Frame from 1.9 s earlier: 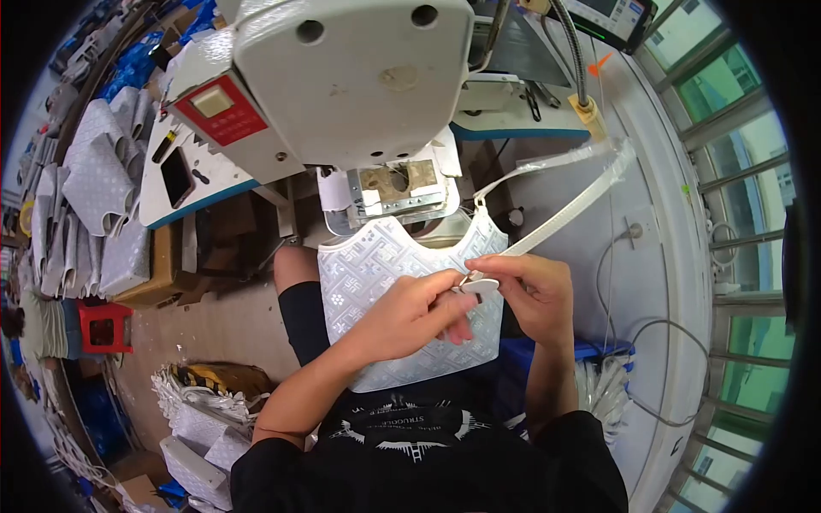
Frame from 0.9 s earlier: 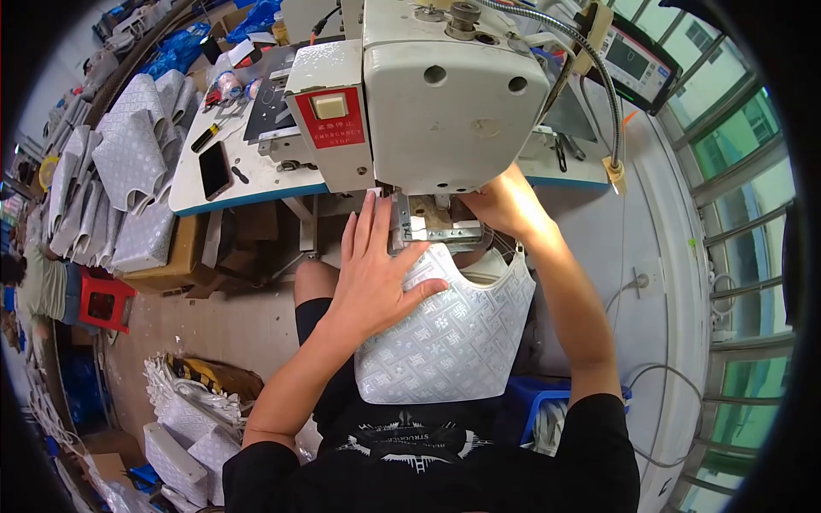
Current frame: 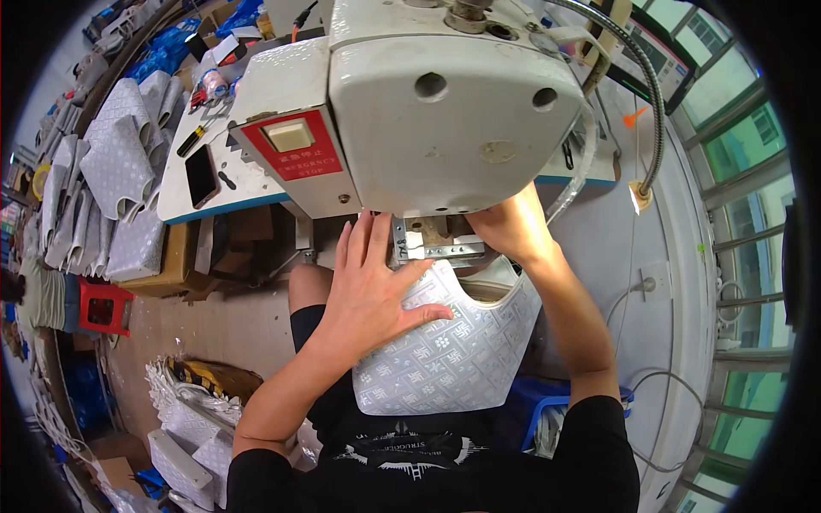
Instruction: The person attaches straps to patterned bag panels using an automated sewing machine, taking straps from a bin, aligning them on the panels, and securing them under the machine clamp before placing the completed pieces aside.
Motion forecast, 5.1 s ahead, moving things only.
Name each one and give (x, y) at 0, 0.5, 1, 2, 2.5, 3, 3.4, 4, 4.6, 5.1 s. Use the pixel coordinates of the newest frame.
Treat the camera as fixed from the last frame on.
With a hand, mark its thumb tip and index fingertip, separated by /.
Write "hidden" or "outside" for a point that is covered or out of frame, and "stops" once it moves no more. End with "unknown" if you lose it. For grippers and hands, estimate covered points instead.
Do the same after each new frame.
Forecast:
white patterned bag: (443, 340) (459, 342) (471, 349) (443, 358) (451, 359) (450, 336) (446, 335) (444, 333) (440, 335) (452, 344)
white bag strap: (584, 160) (577, 129) (578, 110) (536, 166) stops
left hand: (448, 311)/(421, 262) (450, 309)/(422, 261) (454, 298)/(429, 250) (440, 303)/(417, 259) (371, 286)/(368, 296) (376, 251)/(368, 266) (376, 255)/(376, 260) (383, 250)/(387, 256) (377, 249)/(380, 263) (436, 285)/(428, 240)
right hand: (467, 202)/(458, 181) (463, 192)/(456, 179) (471, 207)/(464, 188) (483, 322)/(482, 308) (489, 289)/(506, 271) (489, 264)/(509, 249) (489, 264)/(504, 248) (492, 264)/(510, 259) (489, 259)/(503, 257) (472, 200)/(472, 183)

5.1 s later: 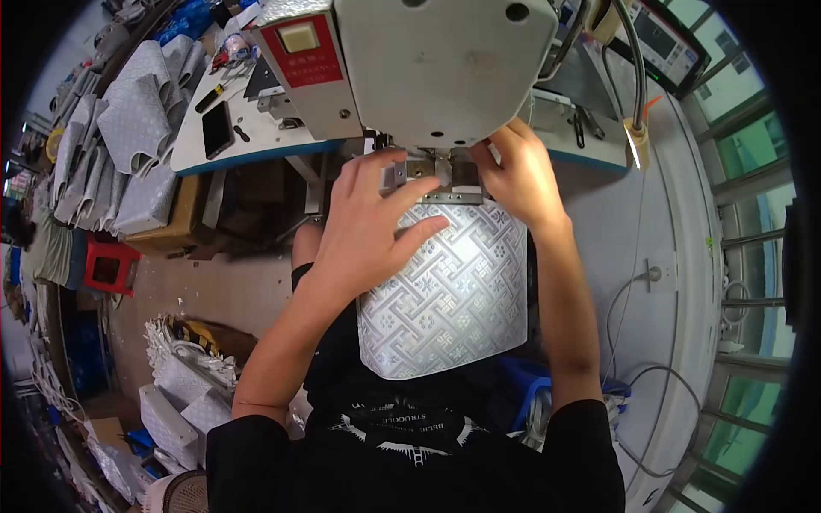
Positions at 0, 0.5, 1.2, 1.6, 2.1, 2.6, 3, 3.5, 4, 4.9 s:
white patterned bag: (444, 282) (438, 280) (443, 280) (440, 282) (439, 275) (437, 277) (423, 276) (413, 261) (410, 247) (426, 263)
white bag strap: (531, 109) (494, 132) (442, 167) hidden hidden hidden hidden hidden hidden hidden
left hand: (433, 225)/(427, 179) (451, 212)/(436, 169) (435, 217)/(433, 180) (439, 220)/(441, 181) (448, 224)/(444, 175) (447, 221)/(438, 174) (441, 218)/(428, 174) (435, 220)/(420, 171) (404, 214)/(403, 163) (370, 297)/(343, 222)
right hand: (474, 147)/(474, 130) (472, 141)/(462, 119) (457, 160)/(453, 142) (462, 156)/(455, 138) (462, 145)/(460, 121) (449, 155)/(449, 139) (462, 169)/(469, 158) (459, 164)/(468, 157) (485, 135)/(479, 108) (498, 161)/(499, 142)

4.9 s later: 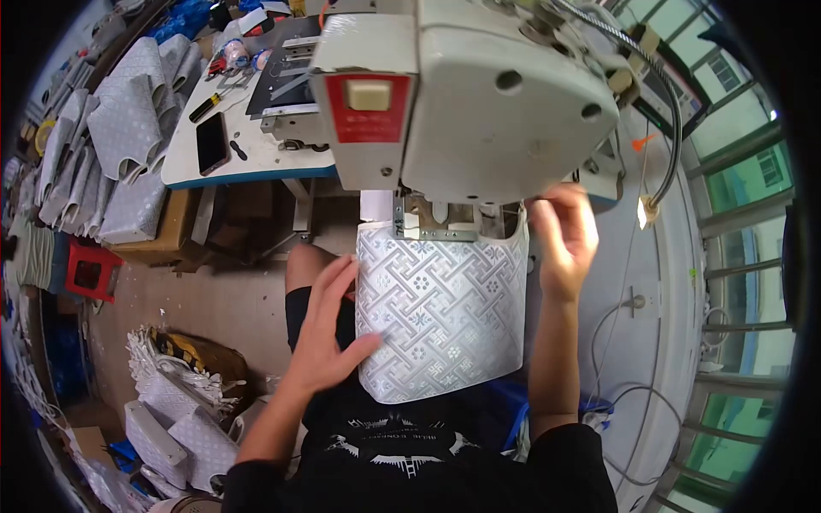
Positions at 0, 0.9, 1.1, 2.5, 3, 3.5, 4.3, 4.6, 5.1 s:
white patterned bag: (440, 308) (454, 323) (455, 322) (488, 342) (486, 345) (384, 303) (321, 329) (319, 341) (322, 327)
white bag strap: hidden (595, 136) (600, 135) (565, 193) (566, 196) hidden hidden hidden hidden
black thread snips: hidden hidden hidden (530, 249) (514, 249) (586, 156) stops
left hand: (385, 340)/(358, 265) (425, 412)/(362, 323) (428, 411)/(366, 325) (427, 404)/(411, 322) (427, 407)/(409, 325) (312, 320)/(294, 268) (325, 309)/(330, 270) (342, 288)/(336, 257) (331, 275)/(326, 249)
right hand: (513, 213)/(515, 193) (588, 212)/(581, 192) (543, 253)/(558, 237) (558, 255)/(545, 251) (524, 260)/(530, 255) (575, 193)/(575, 196) (596, 362)/(604, 339) (574, 451)/(579, 451) (622, 437)/(619, 435)

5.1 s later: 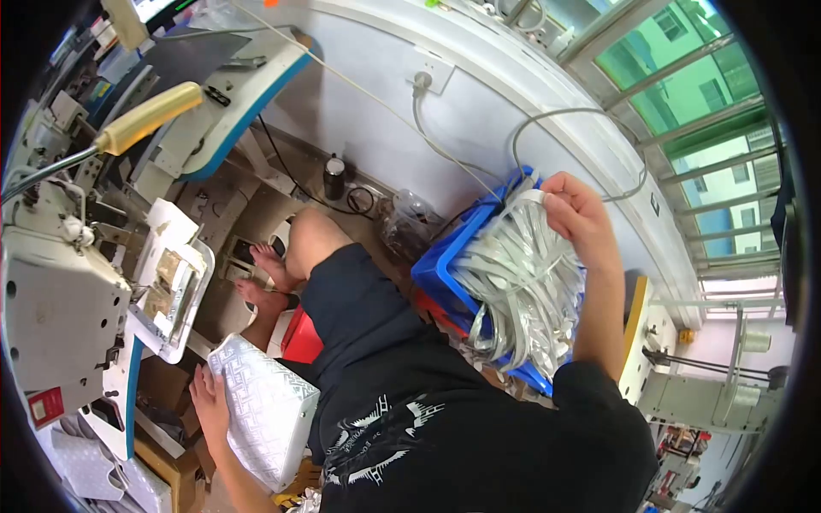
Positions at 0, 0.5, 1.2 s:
white patterned bag: (263, 408) (222, 437) (222, 437)
white bag strap: (534, 205) (363, 366) (303, 326)
left hand: (219, 380)/(201, 369) (249, 352)/(283, 319) (264, 333)/(297, 297)
right hand: (540, 206)/(536, 206) (421, 355)/(410, 342) (280, 303)/(253, 283)

